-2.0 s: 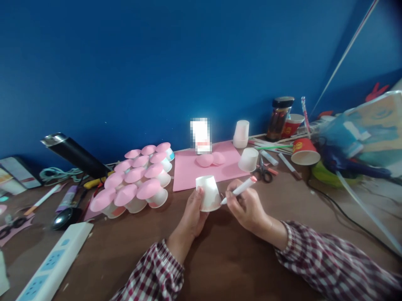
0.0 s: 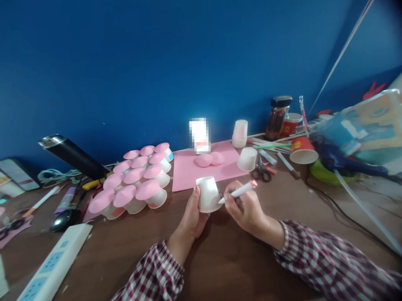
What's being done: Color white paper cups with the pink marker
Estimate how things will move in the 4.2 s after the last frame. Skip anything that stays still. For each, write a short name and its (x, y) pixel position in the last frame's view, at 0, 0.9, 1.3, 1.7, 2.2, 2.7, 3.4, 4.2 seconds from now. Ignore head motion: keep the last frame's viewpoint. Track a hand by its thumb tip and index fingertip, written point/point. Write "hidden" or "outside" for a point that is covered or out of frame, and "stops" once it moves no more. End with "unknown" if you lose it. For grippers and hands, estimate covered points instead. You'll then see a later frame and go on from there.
left hand: (197, 183)/(212, 186) (201, 187)/(213, 187) (199, 186)/(211, 187) (198, 185)/(210, 184) (204, 190)/(213, 189) (202, 188)/(212, 188) (203, 189)/(213, 189) (200, 186)/(210, 187)

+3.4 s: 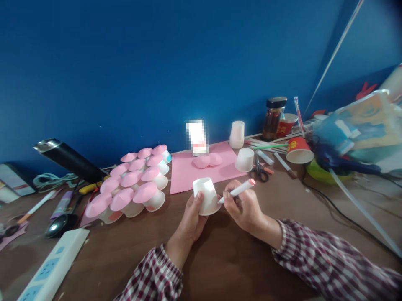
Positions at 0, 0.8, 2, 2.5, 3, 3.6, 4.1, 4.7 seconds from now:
white paper cup: (206, 196) (205, 196) (202, 186) (210, 189) (207, 191) (208, 197) (206, 194) (204, 195)
white marker with pink end: (237, 191) (233, 191) (227, 192) stops
left hand: (201, 191)/(211, 191) (198, 188)/(208, 189) (182, 184)/(203, 178) (193, 185)/(203, 180) (191, 185)/(197, 181) (191, 187)/(201, 184) (191, 186)/(197, 177) (188, 186)/(198, 176)
right hand: (224, 193)/(227, 199) (222, 194)/(226, 200) (219, 191)/(217, 181) (225, 187)/(221, 177) (223, 187)/(221, 177) (223, 187)/(220, 179) stops

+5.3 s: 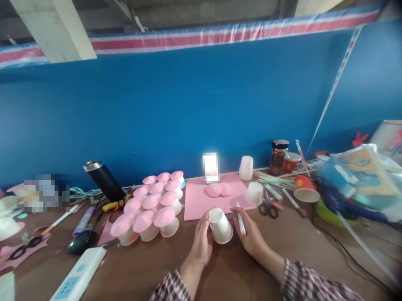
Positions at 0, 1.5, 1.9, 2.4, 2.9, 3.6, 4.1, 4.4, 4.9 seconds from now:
white paper cup: (220, 226) (218, 226) (214, 221) (215, 219) (218, 217) (214, 218) (216, 221) stops
white marker with pink end: (241, 221) (239, 221) (237, 222) (239, 221) (241, 222) (243, 224) (249, 241) (247, 245) (245, 243)
left hand: (207, 214)/(212, 208) (204, 214)/(212, 215) (198, 210)/(212, 209) (200, 209)/(216, 207) (208, 213)/(217, 209) (209, 214)/(218, 213) (210, 213)/(218, 214) (206, 211)/(219, 214) (207, 211)/(217, 216)
right hand: (235, 219)/(231, 211) (232, 220)/(230, 212) (227, 222)/(228, 210) (228, 222)/(229, 211) (229, 224)/(231, 211) (232, 225)/(233, 210) (238, 235)/(232, 230) (236, 239)/(232, 241) (235, 238)/(231, 237)

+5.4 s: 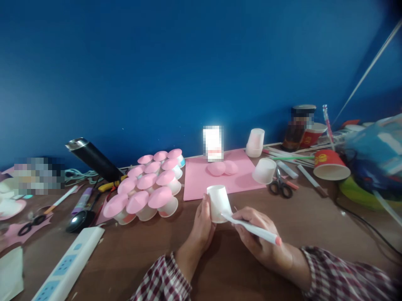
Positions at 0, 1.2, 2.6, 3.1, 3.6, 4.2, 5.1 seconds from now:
white marker with pink end: (251, 228) (256, 222) (263, 209) (264, 212) (264, 211) (258, 221) (256, 221)
left hand: (209, 192)/(221, 199) (217, 204)/(214, 196) (209, 197)/(222, 198) unknown
right hand: (239, 224)/(234, 222) (242, 218)/(238, 218) (249, 205)/(247, 207) (250, 207)/(247, 208) (250, 206)/(248, 208) (246, 216)/(241, 216) (243, 216)/(240, 216)

